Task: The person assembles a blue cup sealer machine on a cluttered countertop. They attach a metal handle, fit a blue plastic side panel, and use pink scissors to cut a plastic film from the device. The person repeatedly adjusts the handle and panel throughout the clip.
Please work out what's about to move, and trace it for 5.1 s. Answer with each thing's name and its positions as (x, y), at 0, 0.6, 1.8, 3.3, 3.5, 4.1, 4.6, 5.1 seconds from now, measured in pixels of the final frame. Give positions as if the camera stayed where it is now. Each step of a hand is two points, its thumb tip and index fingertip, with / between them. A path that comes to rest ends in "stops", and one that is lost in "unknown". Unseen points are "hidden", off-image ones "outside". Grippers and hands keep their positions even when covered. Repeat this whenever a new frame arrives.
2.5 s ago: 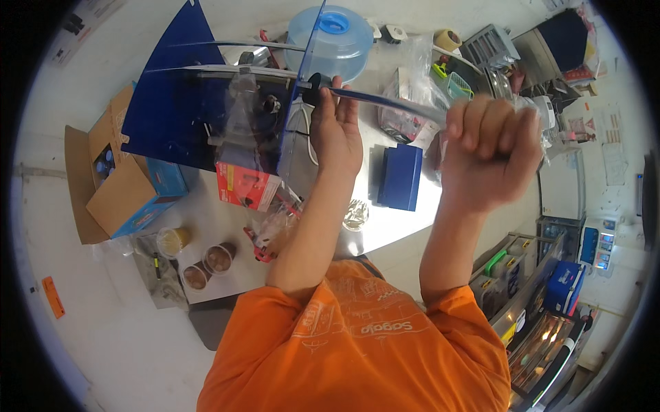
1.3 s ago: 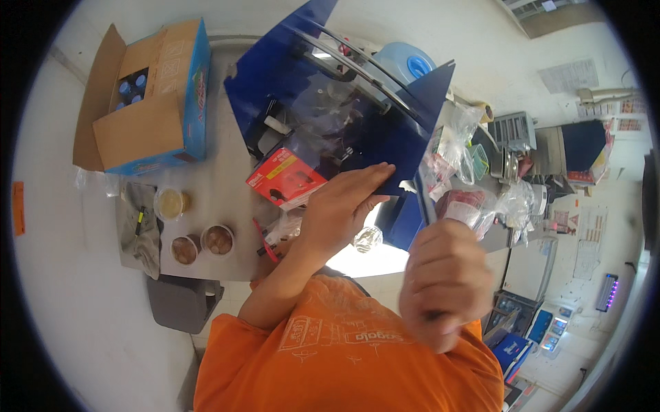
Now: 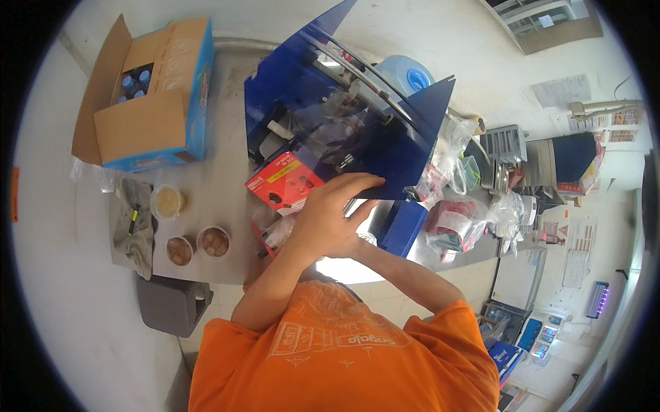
left hand: (375, 201)/(378, 180) (365, 226)/(353, 196) (361, 154)/(359, 156) (399, 138)/(390, 130) (404, 237)/(406, 215) (392, 186)/(401, 169) (397, 187)/(401, 167) (409, 184)/(415, 167)
right hand: (315, 245)/(305, 236) (323, 236)/(316, 220) (394, 121)/(391, 129) (383, 137)/(379, 137) (389, 133)/(388, 136) (393, 130)/(392, 132) (356, 154)/(348, 158) (373, 164)/(352, 169)

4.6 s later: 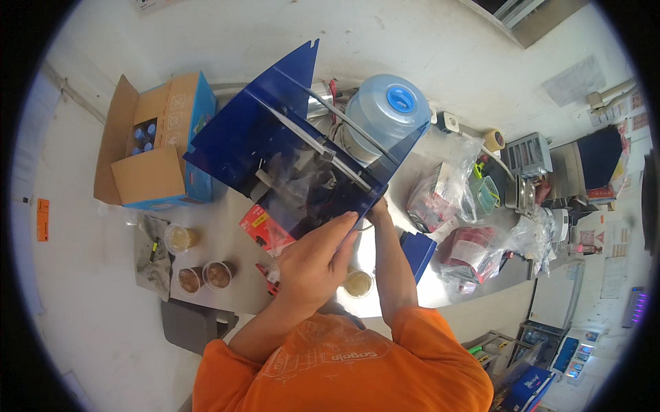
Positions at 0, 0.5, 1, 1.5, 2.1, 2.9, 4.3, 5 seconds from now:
metal lever handle with black grip: hidden hidden hidden (421, 231) (425, 241) (433, 259) (440, 205) (346, 308)
left hand: (352, 234)/(349, 215) (363, 232)/(363, 214) (359, 230)/(355, 212) (343, 279)/(333, 239) (386, 295)/(395, 270) (441, 310)/(470, 291) (492, 261)/(491, 222) (370, 286)/(362, 264)
right hand: (366, 186)/(357, 191) (377, 197)/(358, 203) (379, 189)/(394, 175) (489, 214)/(474, 200) (438, 156)/(424, 166) (394, 182)/(374, 185) (563, 189)/(540, 156) (299, 388)/(321, 381)

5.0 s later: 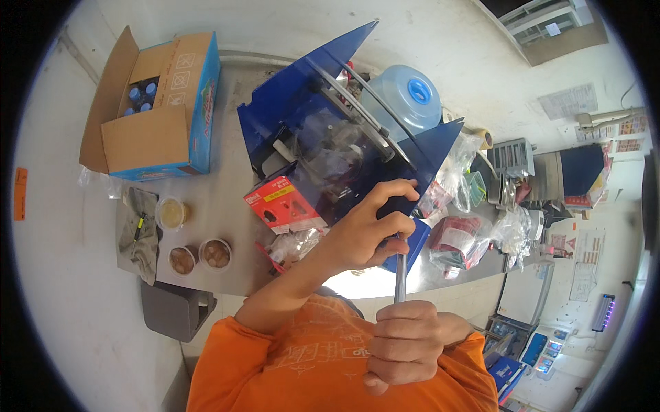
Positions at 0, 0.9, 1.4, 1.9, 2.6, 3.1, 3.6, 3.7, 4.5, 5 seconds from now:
metal lever handle with black grip: (401, 276) (366, 284) (347, 281) (333, 280) (331, 278) (347, 273) (349, 275) (347, 277) (506, 177) (512, 124)
left hand: (416, 255)/(405, 235) (410, 231)/(407, 226) (408, 230)/(404, 226) (409, 233)/(405, 227) (410, 231)/(410, 224) (332, 242)/(330, 224) (309, 222)/(303, 207) (342, 240)/(341, 215) (371, 235)/(384, 206) (376, 231)/(388, 205)
right hand: (363, 366)/(381, 355) (313, 345)/(331, 341) (297, 323)/(314, 326) (294, 308)/(308, 312) (301, 306)/(304, 305) (306, 307)/(306, 307) (297, 313)/(309, 314) (298, 314)/(308, 314) (606, 162)/(594, 191) (558, 75)/(552, 86)

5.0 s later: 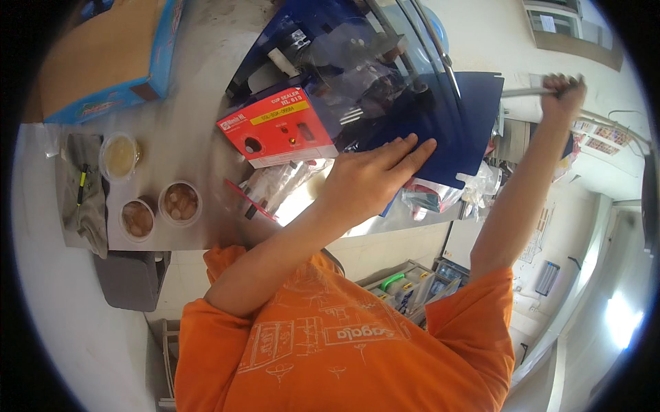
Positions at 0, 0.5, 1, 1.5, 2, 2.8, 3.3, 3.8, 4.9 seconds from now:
metal lever handle with black grip: (521, 93) (539, 183) (570, 97) (588, 182) (587, 222) hidden hidden hidden hidden
left hand: (403, 169)/(429, 142) (411, 169)/(432, 142) (426, 172)/(431, 150) (417, 171)/(418, 151) (415, 173)/(417, 153) (410, 173)/(413, 152) stops
right hand: (576, 74)/(568, 79) (610, 251)/(585, 240) (579, 79)/(570, 91) (634, 196)/(612, 183) (629, 245)/(614, 214) (528, 55)/(529, 50) (451, 118)/(437, 108) (447, 105)/(444, 105) (447, 100)/(439, 98)

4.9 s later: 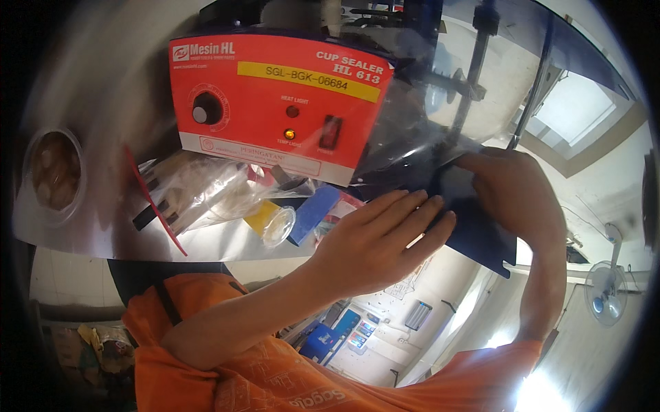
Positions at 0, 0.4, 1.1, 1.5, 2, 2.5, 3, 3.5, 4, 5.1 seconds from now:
metal lever handle with black grip: hidden hidden (380, 100) (404, 152) (417, 201) (445, 190) (488, 185) (492, 195) (486, 204) (517, 209)
left hand: (422, 236)/(439, 216) (384, 224)/(415, 205) (393, 155)/(386, 115) (394, 166)/(388, 141) (417, 262)/(395, 231) (416, 202)/(409, 165) (394, 325)/(400, 286) (435, 222)/(457, 198) (446, 215)/(463, 190) (375, 185)/(392, 132)
right hand: (484, 173)/(471, 165) (441, 221)/(435, 212) (371, 111)/(327, 90) (422, 170)/(400, 133) (400, 271)/(397, 231) (430, 175)/(422, 168) (451, 162)/(440, 147) (460, 160)/(446, 145) (462, 159)/(466, 160) (514, 240)/(511, 223)

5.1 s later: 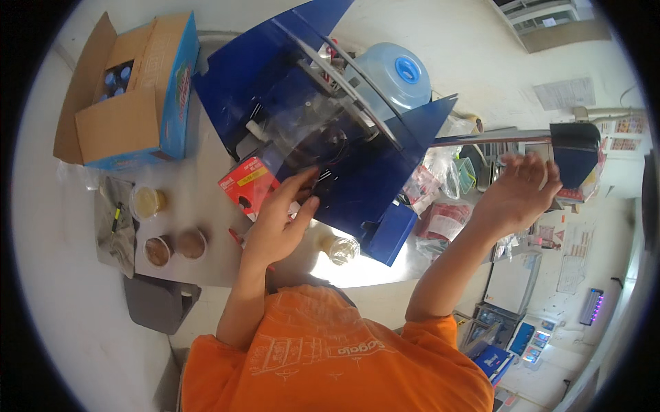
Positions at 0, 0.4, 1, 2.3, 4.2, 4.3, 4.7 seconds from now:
left hand: (315, 204)/(313, 168) (314, 186)/(316, 155) (342, 170)/(352, 148) (268, 295)/(270, 283) (287, 201)/(279, 169) (278, 211)/(272, 181) (246, 244)/(245, 209)
right hand: (556, 175)/(543, 155) (441, 182)/(438, 182) (436, 188)/(437, 180) (400, 137)/(400, 138) (371, 211)/(371, 208) (371, 207)/(372, 204) (367, 188)/(369, 185)

